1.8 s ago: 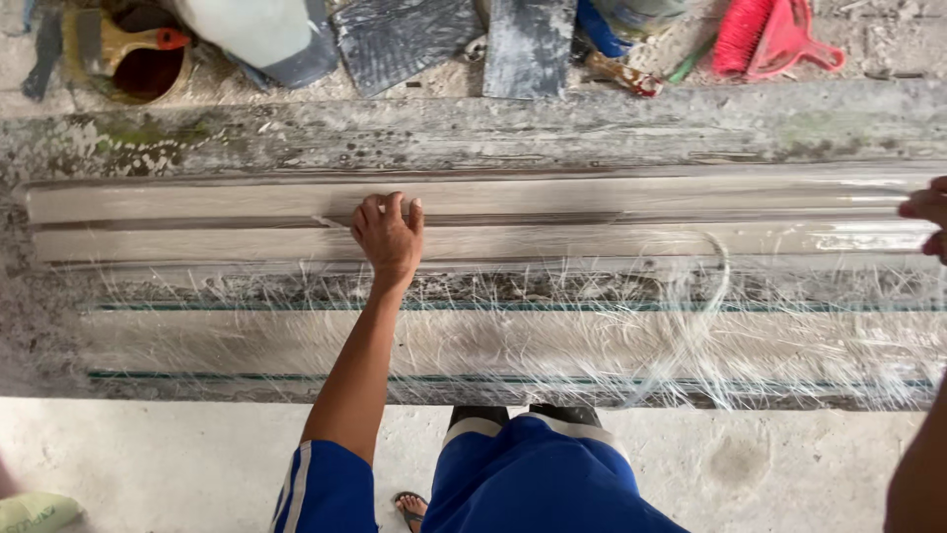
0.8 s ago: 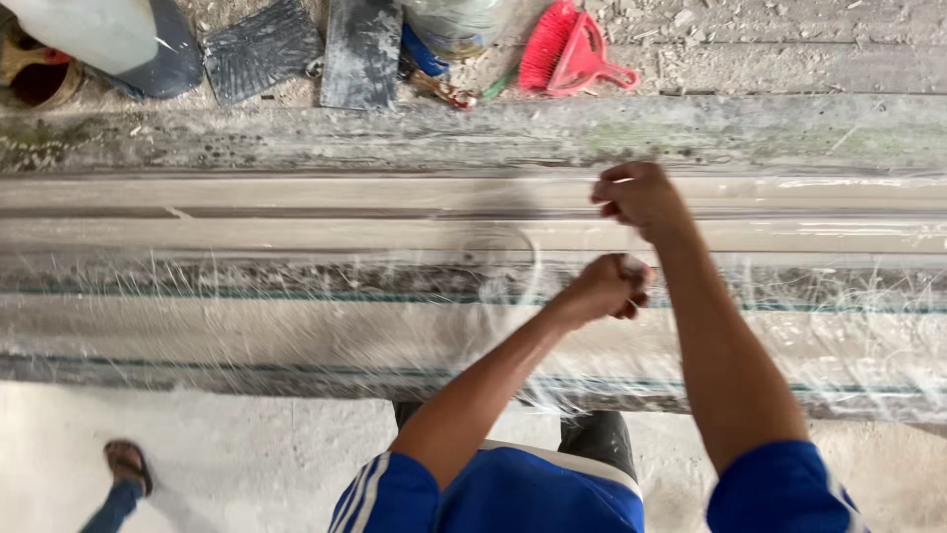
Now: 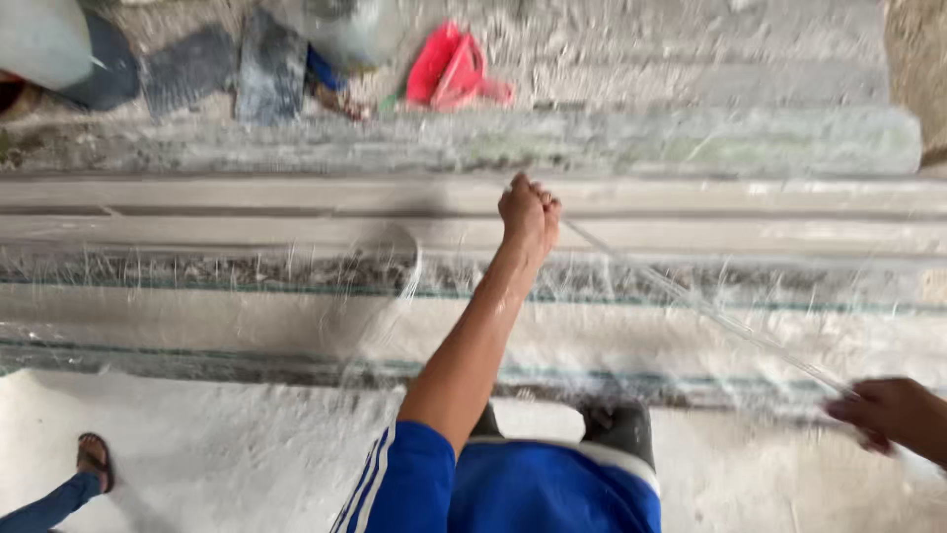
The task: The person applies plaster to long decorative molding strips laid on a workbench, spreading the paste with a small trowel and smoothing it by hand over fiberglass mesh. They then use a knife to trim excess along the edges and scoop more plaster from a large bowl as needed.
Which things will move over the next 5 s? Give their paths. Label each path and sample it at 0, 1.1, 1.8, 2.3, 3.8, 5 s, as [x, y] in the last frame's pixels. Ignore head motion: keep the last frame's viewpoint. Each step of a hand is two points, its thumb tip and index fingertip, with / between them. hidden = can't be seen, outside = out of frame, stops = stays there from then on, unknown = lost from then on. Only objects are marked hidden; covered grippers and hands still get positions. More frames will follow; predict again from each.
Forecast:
thin bunch of white fiberglass strands: [688, 301] [706, 217] [734, 218] [808, 224] hidden hidden
left hand: [523, 159]/[527, 170] [532, 229]/[516, 217] [629, 249]/[610, 213] [775, 263]/[748, 226] [839, 282]/[859, 231] [866, 232]/[883, 216]
right hand: [813, 403]/[815, 412] [888, 209]/[879, 218] [874, 224]/[871, 219] [881, 229]/[882, 221] [873, 273]/[889, 239] [868, 227]/[907, 231]

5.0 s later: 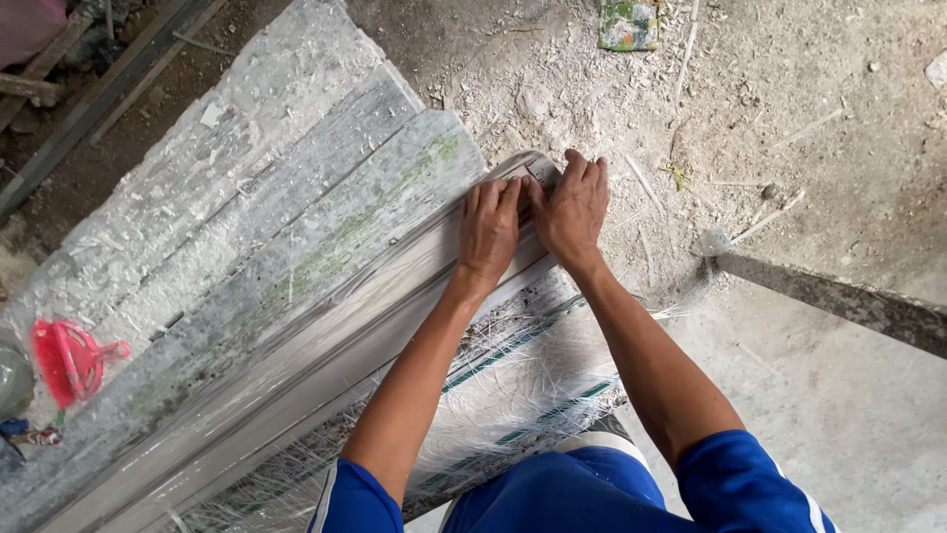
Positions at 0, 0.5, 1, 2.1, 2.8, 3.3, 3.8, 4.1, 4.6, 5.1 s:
left hand: [514, 200]/[517, 174] [500, 235]/[498, 205] [455, 285]/[429, 248] [481, 309]/[474, 306] [517, 400]/[516, 377] [416, 328]/[396, 299] [359, 336]/[335, 304] [297, 384]/[272, 358] [225, 433]/[197, 414] [143, 474]/[111, 458]
right hand: [526, 180]/[570, 150] [507, 223]/[512, 179] [489, 257]/[482, 198] [496, 307]/[477, 287] [601, 365]/[629, 348] [432, 332]/[425, 272] [385, 325]/[382, 269] [324, 370]/[326, 318] [244, 425]/[236, 380] [186, 453]/[184, 409]

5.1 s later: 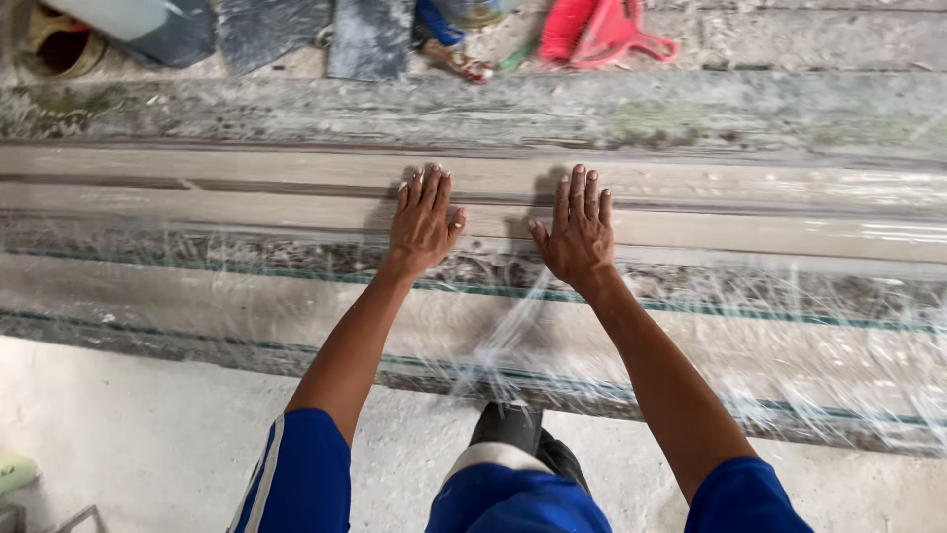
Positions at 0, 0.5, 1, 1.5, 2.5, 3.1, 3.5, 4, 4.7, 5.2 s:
thick bunch of white fiberglass strands: [511, 323] [511, 323] [511, 323] [511, 323] [511, 323] [511, 323] [511, 323] [511, 323] [511, 323] [501, 356]
left hand: [466, 206]/[450, 166] [363, 188]/[358, 159] [272, 219]/[265, 188] [155, 197]/[134, 164] [31, 233]/[17, 206] [246, 273]/[249, 256] [378, 355]/[383, 337] [544, 300]/[534, 285] [447, 431]/[409, 394] [484, 424]/[478, 423]
right hand: [531, 221]/[564, 180] [424, 226]/[452, 182] [295, 229]/[323, 189] [208, 210]/[235, 173] [161, 261]/[187, 227] [277, 284]/[304, 249] [455, 414]/[474, 410] [577, 449]/[589, 443] [633, 470]/[636, 458] [594, 504]/[599, 490]

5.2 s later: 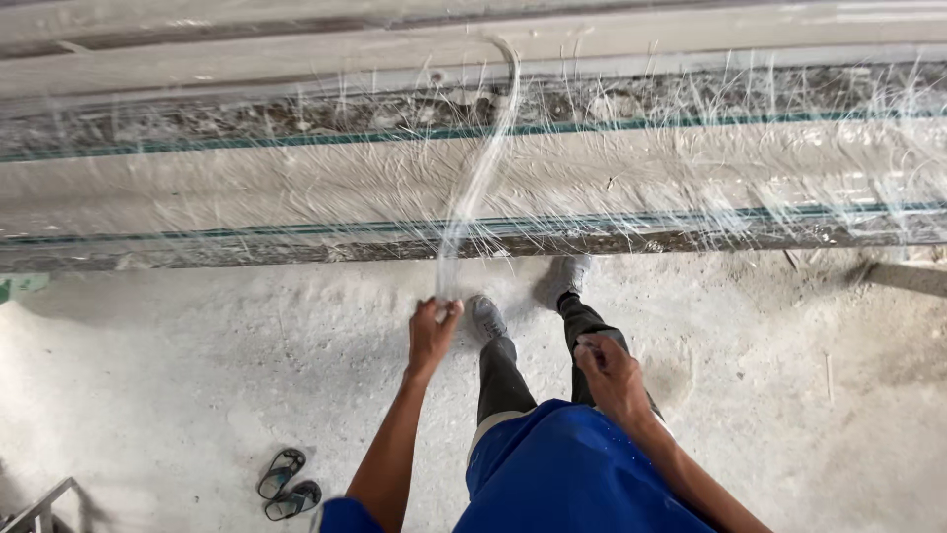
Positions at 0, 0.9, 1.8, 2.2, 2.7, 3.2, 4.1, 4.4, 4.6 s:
thick bunch of white fiberglass strands: [476, 185] [944, 54] outside [929, 7] [921, 31] outside outside outside hidden
left hand: [465, 296]/[459, 299] outside [815, 160]/[781, 149] [635, 83]/[617, 76] [662, 70]/[656, 57] [779, 81]/[765, 61] [923, 86]/[912, 71] outside outside
right hand: [581, 347]/[585, 338] outside outside outside outside outside outside outside outside

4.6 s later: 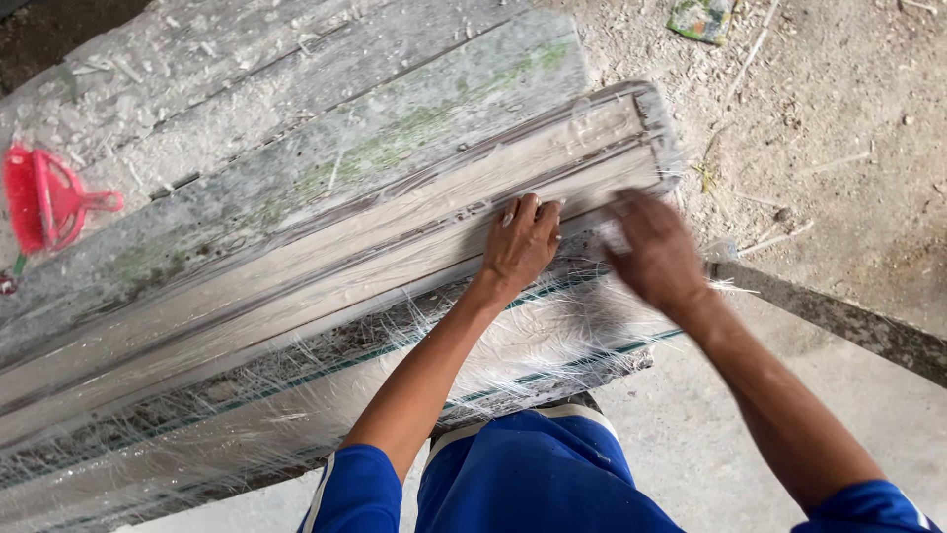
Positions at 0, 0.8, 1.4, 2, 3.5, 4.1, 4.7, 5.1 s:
left hand: [553, 230]/[553, 210] [616, 209]/[620, 168] [646, 181]/[647, 181] [593, 217]/[611, 195] [492, 278]/[463, 239] [351, 311]/[323, 285] [239, 352]/[212, 321] [146, 382]/[114, 355]
right hand: [609, 229]/[624, 193] [657, 235]/[691, 193] [649, 233]/[674, 218] [635, 182]/[679, 156] [574, 227]/[606, 173] [360, 317]/[362, 263] [295, 320]/[315, 268] [193, 367]/[202, 321]

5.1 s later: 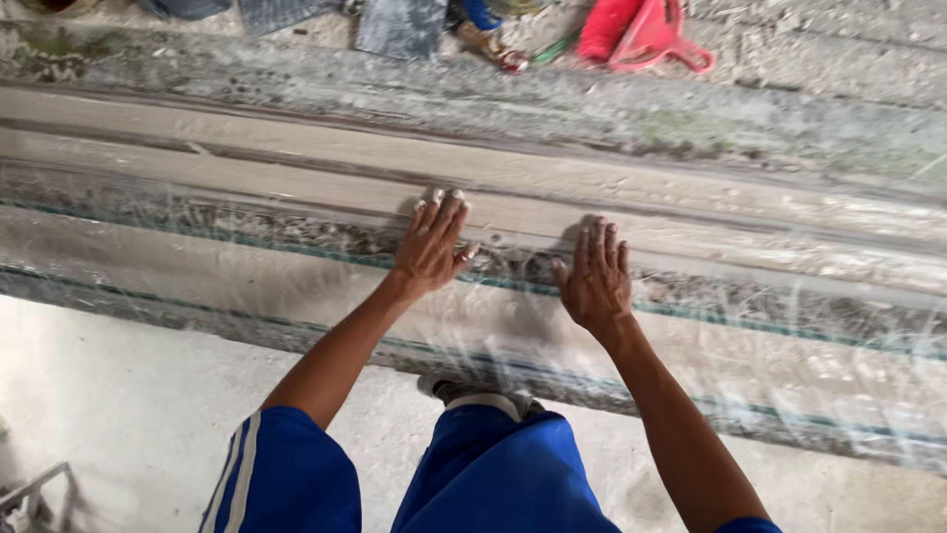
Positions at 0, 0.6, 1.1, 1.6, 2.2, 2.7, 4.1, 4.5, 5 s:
left hand: [475, 249]/[464, 207] [308, 200]/[309, 185] [240, 202]/[247, 184] [163, 182]/[162, 156] [144, 190]/[154, 177] [109, 195]/[115, 182] [98, 193]/[107, 173] [112, 195]/[121, 179] [77, 202]/[85, 183]
right hand: [557, 264]/[590, 228] [350, 260]/[377, 221] [268, 221]/[303, 190] [207, 199]/[233, 170] [153, 208]/[194, 179] [118, 206]/[170, 183] [56, 205]/[116, 195] [165, 188]/[217, 174] [131, 214]/[170, 192]

